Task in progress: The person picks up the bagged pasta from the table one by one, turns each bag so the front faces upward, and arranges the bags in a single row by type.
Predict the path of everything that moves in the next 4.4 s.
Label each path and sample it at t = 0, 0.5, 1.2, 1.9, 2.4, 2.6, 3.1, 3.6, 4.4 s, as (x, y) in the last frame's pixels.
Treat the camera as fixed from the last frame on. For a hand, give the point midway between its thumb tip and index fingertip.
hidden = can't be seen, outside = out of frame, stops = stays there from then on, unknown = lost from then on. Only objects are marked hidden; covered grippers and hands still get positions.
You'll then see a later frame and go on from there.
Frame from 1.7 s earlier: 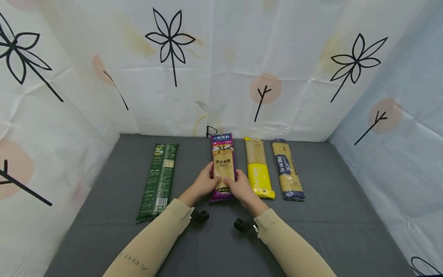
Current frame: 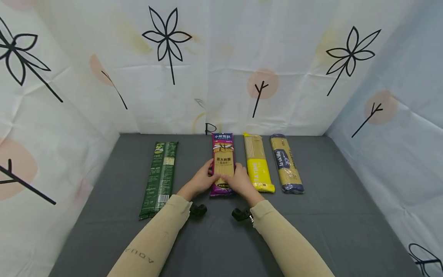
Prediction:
green Olivoila pasta bag: (160, 178) (160, 178) (161, 179) (170, 188) (172, 190) (172, 190) (171, 187) (177, 178) (186, 167)
left hand: (216, 166) (194, 159) (164, 155) (168, 154) (164, 154) (164, 154) (161, 147) (165, 138) (169, 131)
right hand: (228, 170) (212, 165) (180, 186) (176, 194) (176, 196) (176, 196) (177, 194) (183, 189) (194, 178)

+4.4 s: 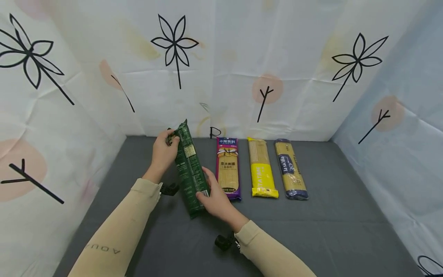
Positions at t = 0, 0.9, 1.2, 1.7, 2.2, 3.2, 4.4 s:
green Olivoila pasta bag: (190, 169) (189, 151) (190, 153) (189, 153) (187, 155) (193, 164) (188, 173)
left hand: (175, 134) (173, 131) (175, 135) (173, 137) (169, 135) (178, 134) (183, 166)
right hand: (198, 180) (205, 173) (204, 177) (202, 177) (207, 173) (204, 187) (189, 188)

